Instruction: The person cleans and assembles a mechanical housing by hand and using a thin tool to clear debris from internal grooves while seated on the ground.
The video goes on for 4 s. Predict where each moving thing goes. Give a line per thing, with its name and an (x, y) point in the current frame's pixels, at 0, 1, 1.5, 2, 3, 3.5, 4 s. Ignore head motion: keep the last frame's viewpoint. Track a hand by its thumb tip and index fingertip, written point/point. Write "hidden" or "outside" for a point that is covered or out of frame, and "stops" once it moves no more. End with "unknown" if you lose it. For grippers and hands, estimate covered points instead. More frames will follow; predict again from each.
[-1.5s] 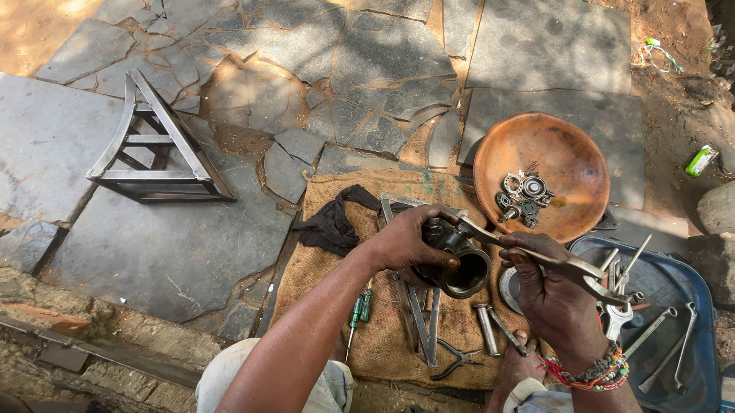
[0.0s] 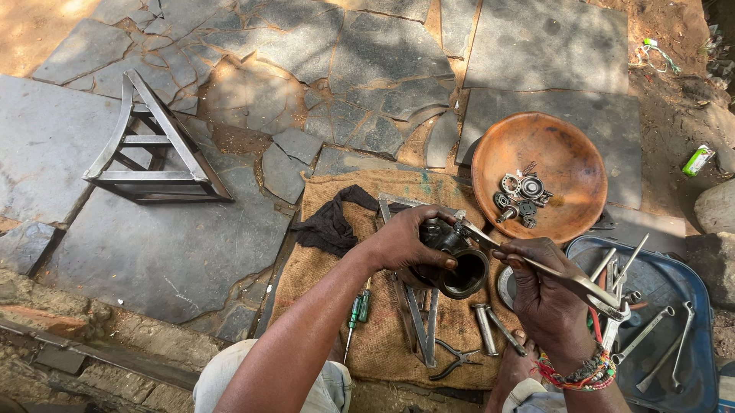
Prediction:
large double open-ended wrench: (540, 268) (527, 257) (564, 252) (528, 262) (538, 263) (544, 265) (576, 247)
right hand: (509, 256)/(507, 246) (523, 242)/(510, 246) (535, 244)/(532, 235) (507, 251)/(505, 242) (512, 256)/(508, 245) (517, 247)/(505, 244) (571, 235)/(556, 235)

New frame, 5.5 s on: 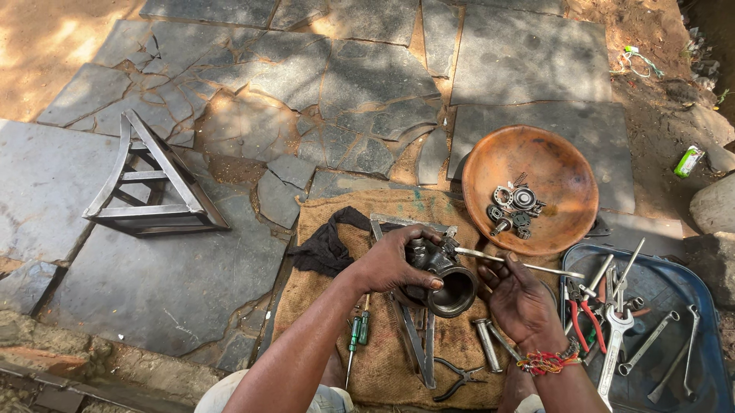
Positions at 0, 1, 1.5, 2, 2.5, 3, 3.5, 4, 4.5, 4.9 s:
large double open-ended wrench: (517, 264) (511, 254) (520, 261) (517, 265) (533, 266) (558, 262) (533, 273) (517, 268) (539, 262) (529, 267)
right hand: (512, 257)/(498, 255) (476, 253)/(478, 244) (483, 255)/(483, 248) (505, 256)/(498, 251) (529, 251)/(511, 255) (519, 255)/(510, 240) (493, 268)/(485, 254) (511, 261)/(502, 259) (511, 264)/(503, 252) (495, 263)/(487, 253)

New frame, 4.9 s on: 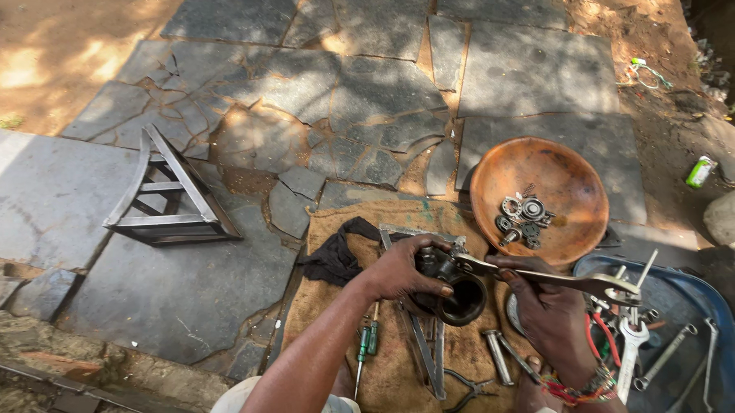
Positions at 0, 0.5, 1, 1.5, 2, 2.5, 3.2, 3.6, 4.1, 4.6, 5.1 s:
large double open-ended wrench: (542, 276) (530, 278) (555, 275) (539, 286) (532, 280) (556, 274) (548, 274) (524, 276) (561, 263) (544, 271) (547, 269)
right hand: (508, 272)/(499, 262) (515, 271)/(506, 271) (515, 264)/(511, 260) (498, 272)/(498, 266) (512, 270)/(500, 267) (538, 260)/(529, 265) (522, 257)/(515, 262) (519, 263)/(508, 267) (530, 252)/(525, 255) (535, 258)/(521, 262) (547, 255)/(529, 263)

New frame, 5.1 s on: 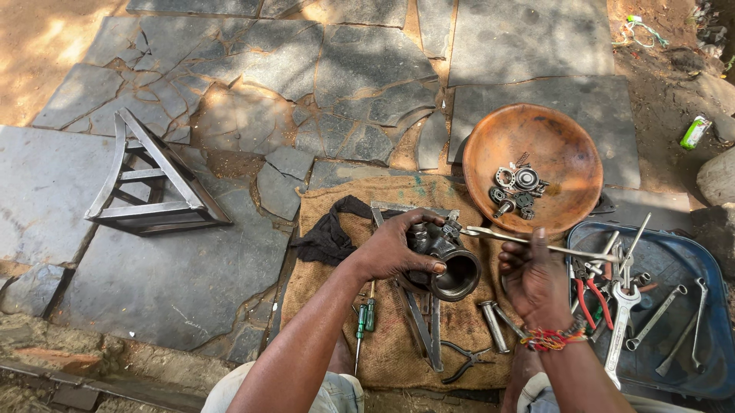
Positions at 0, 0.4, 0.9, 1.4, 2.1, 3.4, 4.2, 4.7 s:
large double open-ended wrench: (540, 244) (545, 239) (530, 247) (567, 240) (547, 243) (544, 243) (527, 238) (530, 240)
left hand: (443, 272)/(442, 223) (442, 273)/(443, 225) (441, 273)/(441, 223) (443, 273)/(443, 224) (442, 274)/(442, 225) (443, 273)/(443, 224) (437, 242)/(436, 230) (439, 234)/(445, 228)
right hand: (540, 230)/(523, 239) (518, 229)/(511, 232) (528, 235)/(510, 241) (556, 226)/(542, 230) (539, 232)/(527, 234) (532, 231)/(518, 238) (525, 230)/(508, 234) (533, 229)/(510, 234)

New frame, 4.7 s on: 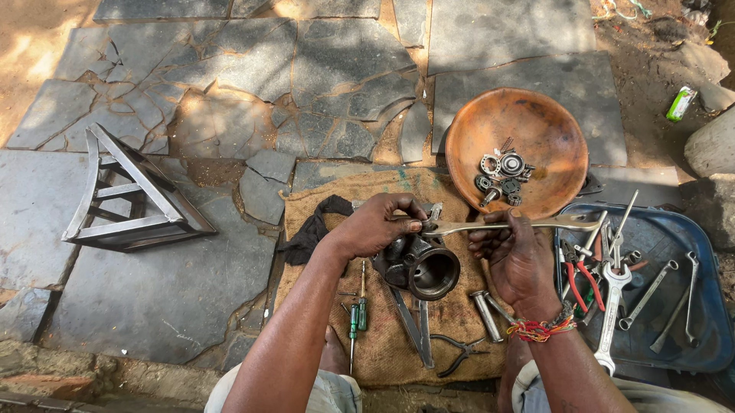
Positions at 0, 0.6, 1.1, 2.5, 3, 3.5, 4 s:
large double open-ended wrench: (511, 225) (536, 220) (563, 221) (527, 236) (548, 237) (519, 260) hidden
small threaded metal plug: (428, 226) (443, 214) (457, 227) (443, 217) (428, 205) (337, 170) hidden
left hand: (421, 226)/(426, 220) (433, 219)/(430, 209) (447, 231)/(446, 223) (454, 236)/(448, 203) (436, 220)/(438, 183) (331, 171)/(335, 168) (343, 259)/(331, 244)
right hand: (514, 213)/(491, 220) (578, 202)/(533, 212) (567, 199)/(542, 214) (538, 216)/(510, 225) (554, 215)/(518, 226) (507, 252)/(493, 266) (466, 307)/(476, 323)

